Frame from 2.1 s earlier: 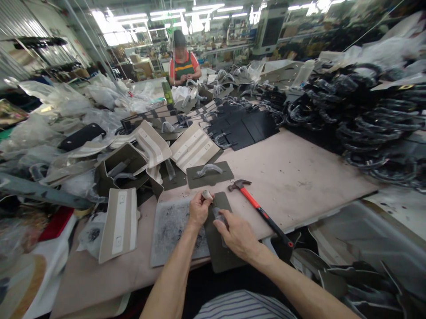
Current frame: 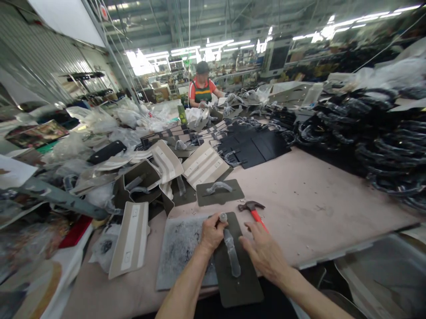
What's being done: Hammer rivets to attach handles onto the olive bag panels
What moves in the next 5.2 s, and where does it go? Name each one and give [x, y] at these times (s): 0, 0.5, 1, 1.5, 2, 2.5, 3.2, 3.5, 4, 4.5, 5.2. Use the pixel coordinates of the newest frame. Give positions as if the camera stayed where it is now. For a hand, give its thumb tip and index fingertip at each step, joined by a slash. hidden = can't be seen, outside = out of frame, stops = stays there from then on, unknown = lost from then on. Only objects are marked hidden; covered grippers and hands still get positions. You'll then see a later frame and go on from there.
red-handled claw hammer: [261, 224] [261, 224] [261, 224] [261, 224] [261, 224] [261, 224] [268, 235] [255, 218] [248, 229] [260, 219] [268, 228]
metal rivet punch: [223, 218] [191, 216] [197, 216] [195, 215] [195, 218] [210, 216] [215, 219] [217, 219] [218, 221] [217, 220] [204, 198]
olive bag panel with handle: [234, 258] [228, 230] hidden hidden hidden hidden hidden hidden hidden hidden hidden
olive bag panel with handle: [220, 192] [220, 192] [220, 192] [217, 193] [228, 255] [229, 258] [233, 260] [233, 260] [233, 261] [233, 260] [217, 241]
left hand: [225, 224]/[228, 221] [200, 218]/[200, 216] [199, 218]/[200, 214] [200, 218]/[200, 215] [201, 219]/[198, 214] [215, 218]/[215, 216] [218, 222]/[220, 219] [219, 224]/[222, 221] [219, 225]/[222, 222] [219, 225]/[221, 221] [208, 200]/[207, 201]
right hand: [243, 239]/[243, 226] [235, 215]/[233, 221] [209, 168]/[209, 162] [214, 190]/[215, 189] [222, 235]/[222, 231] [225, 236]/[226, 228] [259, 229]/[261, 232] [252, 223]/[257, 230] [248, 230]/[256, 238] [255, 230]/[251, 216] [220, 257]/[215, 248]

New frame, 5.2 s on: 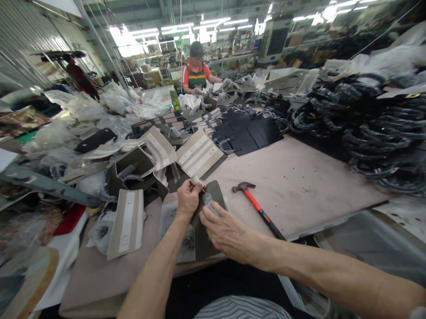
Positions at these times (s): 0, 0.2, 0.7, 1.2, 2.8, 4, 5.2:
metal rivet punch: [196, 182] [206, 194] [165, 185] [204, 195] [213, 199] [188, 196] [189, 202]
olive bag panel with handle: [210, 222] [211, 236] [222, 220] [219, 231] [221, 233] hidden hidden
left hand: [201, 183]/[200, 185] [210, 196]/[207, 197] [173, 184]/[172, 184] [210, 198]/[208, 193] [214, 202]/[218, 201] [193, 198]/[192, 197] [192, 204]/[193, 203]
right hand: [212, 233]/[207, 226] [214, 233]/[212, 226] [219, 217]/[225, 211] [214, 214]/[214, 211] unknown

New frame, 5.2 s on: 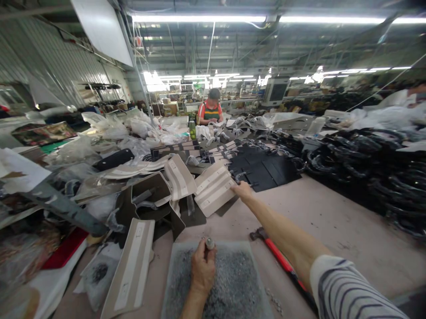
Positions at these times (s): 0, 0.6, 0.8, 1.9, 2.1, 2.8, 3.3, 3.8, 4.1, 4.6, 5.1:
red-handled claw hammer: [283, 261] [283, 261] [283, 261] [292, 272] [300, 276] [293, 275] [297, 262] [288, 258] [289, 264] stops
metal rivet punch: [210, 244] [205, 242] [218, 236] [238, 242] [242, 246] [241, 245] [241, 245] [241, 245] [242, 243] [236, 204] [222, 238]
olive bag panel with handle: [219, 193] [246, 282] [249, 291] [259, 301] [259, 303] [257, 304] [258, 300] [258, 301] [261, 302] [254, 300] [258, 304]
left hand: [214, 248]/[214, 245] [212, 243]/[208, 238] [226, 240]/[222, 235] [243, 248]/[244, 245] [245, 251]/[247, 247] [243, 252]/[246, 250] [244, 252]/[247, 249] [244, 252]/[246, 248] [246, 253]/[244, 236] [245, 216]/[239, 210] [232, 241]/[227, 235]
right hand: [230, 184]/[233, 183] outside/[258, 317] outside [299, 289]/[295, 281] [293, 265]/[295, 275] [305, 274]/[309, 284] [299, 268]/[307, 282] [291, 263]/[293, 276] [274, 288]/[261, 266] [250, 291]/[244, 288] [245, 276]/[245, 255]

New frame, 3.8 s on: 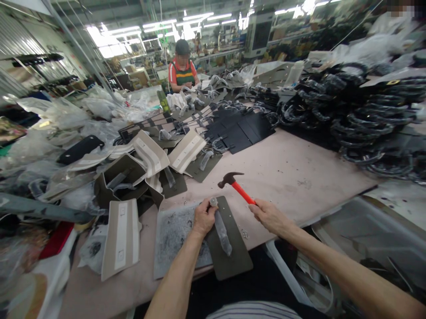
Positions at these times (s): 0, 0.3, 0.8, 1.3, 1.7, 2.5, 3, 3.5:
metal rivet punch: [213, 202] [213, 201] [195, 169] [191, 200] [203, 203] [212, 207] stops
left hand: [216, 207]/[218, 204] [217, 207]/[215, 195] [204, 178]/[199, 174] [200, 201]/[196, 198] [210, 205]/[208, 202] [214, 210]/[216, 207] stops
right hand: [251, 206]/[254, 215] [237, 226]/[227, 214] [219, 233]/[215, 232] [215, 224]/[216, 209] [213, 228]/[219, 229] [249, 209]/[251, 204] [247, 205]/[251, 212] [251, 208]/[255, 214]

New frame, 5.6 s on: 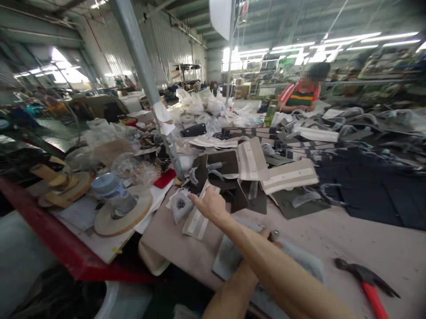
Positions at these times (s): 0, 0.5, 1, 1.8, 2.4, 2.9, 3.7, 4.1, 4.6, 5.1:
red-handled claw hammer: [378, 306] [378, 306] [378, 306] [378, 306] [378, 306] outside outside outside outside outside
metal rivet punch: hidden hidden [283, 232] [309, 245] [311, 247] [319, 255] [321, 258] [321, 260] [311, 242] [314, 225]
olive bag panel with handle: [200, 213] [275, 229] [293, 262] [321, 314] [325, 316] outside [324, 318] [324, 318] outside [344, 318]
right hand: [194, 197]/[206, 193] [279, 222]/[273, 206] unknown

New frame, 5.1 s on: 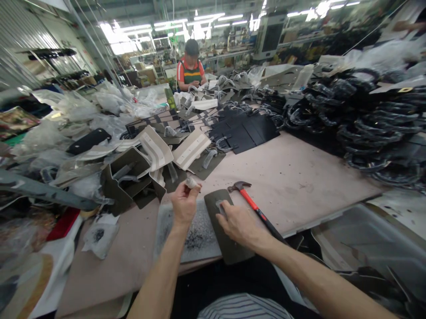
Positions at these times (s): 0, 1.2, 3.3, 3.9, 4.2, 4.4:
red-handled claw hammer: [256, 208] [255, 211] [249, 198] stops
metal rivet punch: [192, 183] [216, 194] [191, 199] stops
olive bag panel with handle: [229, 226] [229, 231] [194, 73] hidden hidden hidden
olive bag panel with handle: [193, 151] [193, 151] [193, 151] [193, 151] [189, 161] [191, 183]
olive bag panel with handle: [208, 163] [208, 163] [208, 163] [208, 163] [208, 163] [213, 178]
left hand: [198, 184]/[195, 183] [219, 198]/[221, 196] [196, 201]/[196, 202] [195, 200]/[196, 197] stops
right hand: [219, 213]/[222, 208] [247, 205]/[249, 210] [217, 79]/[223, 74] [192, 149]/[183, 133] [195, 159]/[192, 151] [202, 181]/[199, 173]

